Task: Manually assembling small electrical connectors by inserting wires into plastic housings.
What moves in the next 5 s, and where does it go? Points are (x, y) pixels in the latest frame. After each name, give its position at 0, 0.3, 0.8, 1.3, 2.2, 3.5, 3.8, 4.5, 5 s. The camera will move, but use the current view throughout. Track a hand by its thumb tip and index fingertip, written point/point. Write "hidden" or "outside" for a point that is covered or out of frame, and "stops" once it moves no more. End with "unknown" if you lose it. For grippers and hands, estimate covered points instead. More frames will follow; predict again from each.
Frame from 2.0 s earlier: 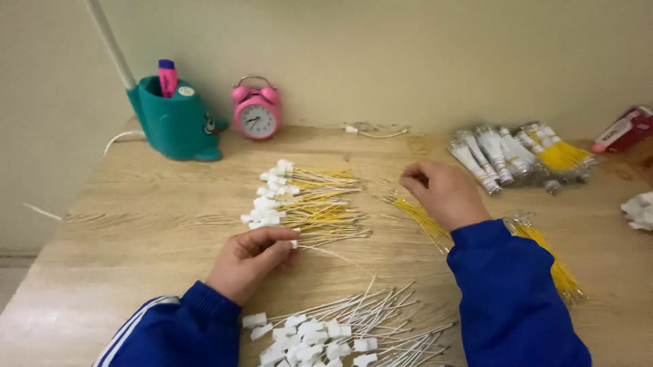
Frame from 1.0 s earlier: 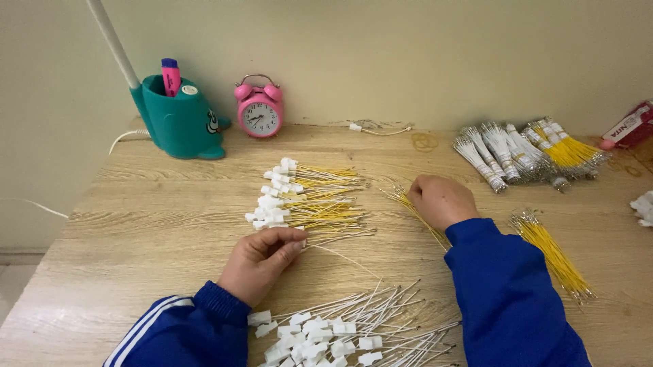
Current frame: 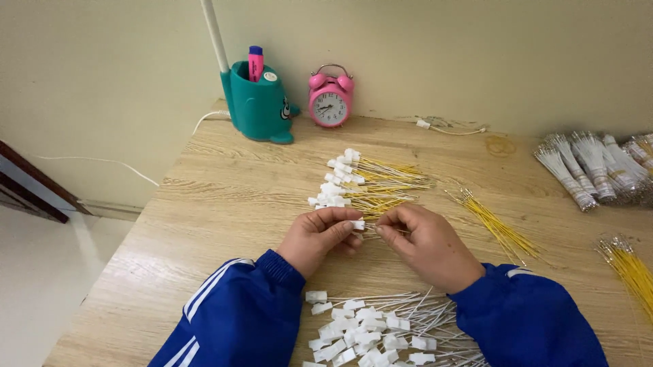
white connector with white wire: (359, 225) (359, 225) (359, 226) (359, 225) (360, 226) (349, 211) hidden hidden hidden
yellow wire: (384, 227) (385, 227) (385, 226) (382, 224) (373, 226) (374, 215) hidden hidden hidden
white connector with white wire: hidden hidden hidden hidden hidden hidden hidden (354, 305) (362, 233)
left hand: (352, 225)/(359, 215) (352, 226)/(359, 216) (351, 225)/(358, 216) (351, 224)/(359, 216) (351, 225)/(359, 217) (345, 213)/(347, 202) (339, 213)/(342, 205) (343, 215)/(350, 208) (346, 214)/(361, 223)
right hand: (382, 230)/(381, 228) (378, 228)/(377, 226) (382, 227)/(380, 223) (381, 222)/(378, 219) (377, 229)/(375, 226) (368, 234)/(369, 232) (356, 297)/(363, 293) (362, 298)/(373, 294) (401, 244)/(404, 247)

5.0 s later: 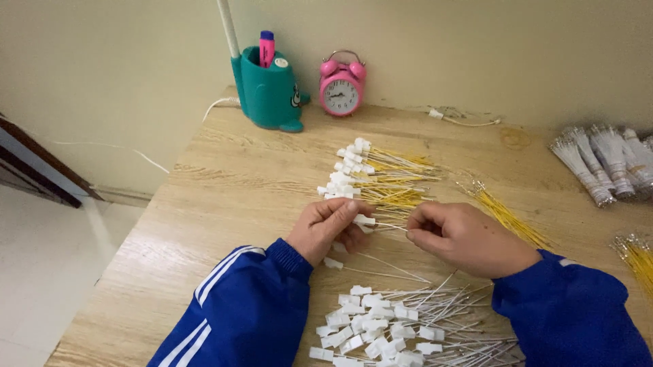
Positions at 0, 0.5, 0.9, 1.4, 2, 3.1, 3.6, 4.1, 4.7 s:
white connector with white wire: (371, 222) (375, 209) (367, 225) (379, 238) (379, 238) (377, 228) (374, 224) stops
yellow wire: hidden hidden hidden hidden hidden (499, 209) (457, 191) (416, 219) (418, 218)
left hand: (355, 203)/(371, 213) (352, 206)/(359, 197) (359, 223)/(361, 221) (370, 241)/(373, 233) (367, 240)/(376, 233) (367, 232)/(375, 221) (367, 226)/(373, 216) stops
right hand: (410, 234)/(414, 238) (419, 265)/(420, 265) (502, 195)/(500, 195) (489, 201)/(491, 205) (495, 200)/(497, 208) (490, 193)/(491, 197) (444, 197)/(439, 194) (401, 220)/(401, 221) (403, 218)/(406, 218)

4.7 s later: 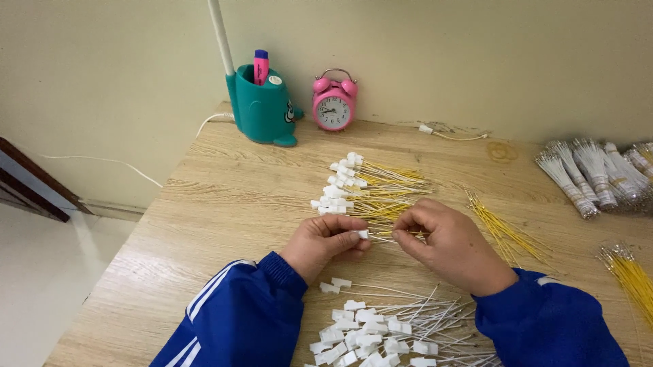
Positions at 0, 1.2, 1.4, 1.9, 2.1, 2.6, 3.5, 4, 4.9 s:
white connector with white wire: (364, 234) (365, 235) (366, 235) (365, 235) (365, 235) (363, 236) (349, 210) hidden hidden
yellow wire: (410, 232) (407, 236) (404, 236) (395, 234) (389, 234) (385, 235) (385, 212) hidden hidden
white connector with white wire: (342, 282) (342, 282) (342, 282) (342, 282) (342, 282) (342, 282) (342, 282) (356, 247) (366, 237)
left hand: (358, 238)/(364, 225) (359, 238)/(364, 225) (360, 238)/(365, 225) (362, 239)/(364, 226) (360, 238)/(363, 226) (361, 240)/(364, 227) (348, 223)/(351, 218) (356, 225)/(360, 220) (358, 243)/(363, 234)
right hand: (396, 233)/(399, 232) (390, 233)/(393, 235) (386, 236)/(390, 238) (378, 233)/(385, 236) (374, 234)/(381, 236) (372, 233)/(377, 236) (364, 286)/(372, 288) (375, 251)/(381, 254) (486, 206)/(487, 208)

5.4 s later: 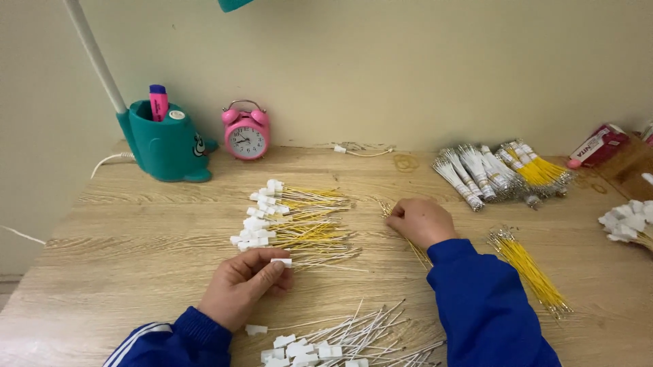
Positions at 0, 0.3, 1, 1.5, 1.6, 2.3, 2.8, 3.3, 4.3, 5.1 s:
yellow wire: hidden (406, 231) (362, 218) (326, 251) (324, 252) (324, 253) (313, 250) (313, 248) (306, 254) (298, 259)
right hand: (387, 220)/(395, 222) (392, 216)/(395, 221) (352, 225)/(341, 220) (312, 255)/(314, 258) (312, 256)/(312, 259) (310, 256)/(314, 261) (313, 250)/(315, 254) (311, 247)/(315, 254) (303, 254)/(309, 261) (298, 256)/(302, 263)

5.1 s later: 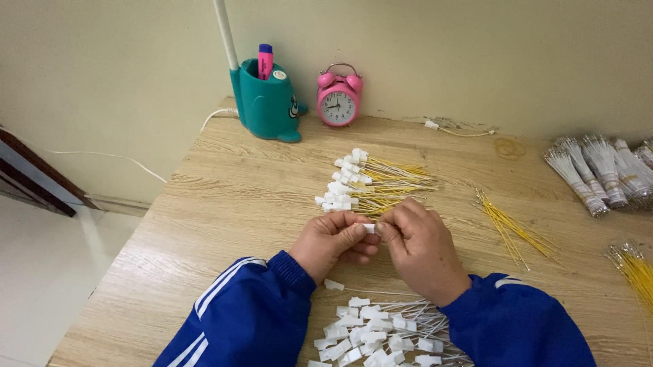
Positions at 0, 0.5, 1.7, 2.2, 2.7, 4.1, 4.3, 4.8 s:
white connector with white wire: (369, 228) (354, 212) hidden hidden hidden hidden hidden hidden
white connector with white wire: (335, 285) (335, 285) (370, 234) (367, 239) (372, 239) (369, 231) stops
yellow wire: hidden hidden hidden hidden (502, 230) (415, 234) stops
left hand: (364, 230)/(367, 225) (352, 213)/(358, 207) (357, 216)/(370, 216) (361, 236)/(368, 227) (362, 235)/(367, 227) (364, 232)/(370, 219) stops
right hand: (381, 226)/(384, 234) (373, 235)/(379, 223) (395, 252)/(404, 249) (484, 195)/(484, 194) (488, 213)/(490, 219) (398, 234)/(400, 232) stops

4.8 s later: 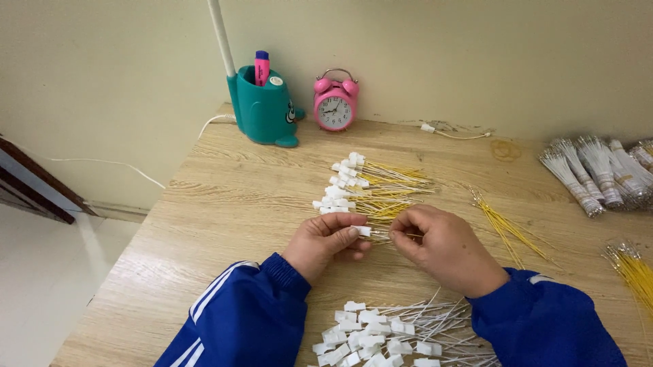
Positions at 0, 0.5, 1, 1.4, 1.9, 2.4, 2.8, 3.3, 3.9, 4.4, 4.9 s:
white connector with white wire: (363, 231) (365, 232) (366, 232) (366, 234) (366, 235) (358, 223) (349, 213) (341, 209) hidden hidden hidden
yellow wire: (407, 233) (401, 235) (396, 235) (388, 236) (386, 237) (390, 224) (389, 213) (384, 211) hidden hidden hidden
white connector with white wire: hidden hidden hidden hidden hidden hidden hidden hidden (375, 316) (377, 275) (376, 250)
left hand: (358, 232)/(365, 221) (358, 232)/(365, 221) (359, 232)/(366, 221) (360, 232)/(366, 223) (360, 233)/(366, 224) (351, 221)/(355, 213) (342, 212)/(340, 203) (331, 207)/(333, 195) (360, 231)/(366, 225) (362, 232)/(372, 229) (372, 251)/(375, 239)
right hand: (392, 235)/(397, 235) (388, 236)/(392, 235) (382, 236)/(389, 235) (376, 236)/(382, 236) (375, 235)/(378, 235) (388, 223)/(388, 221) (405, 213)/(407, 209) (404, 214)/(406, 209) (380, 311)/(394, 305) (389, 278)/(396, 277) (380, 253)/(384, 250)

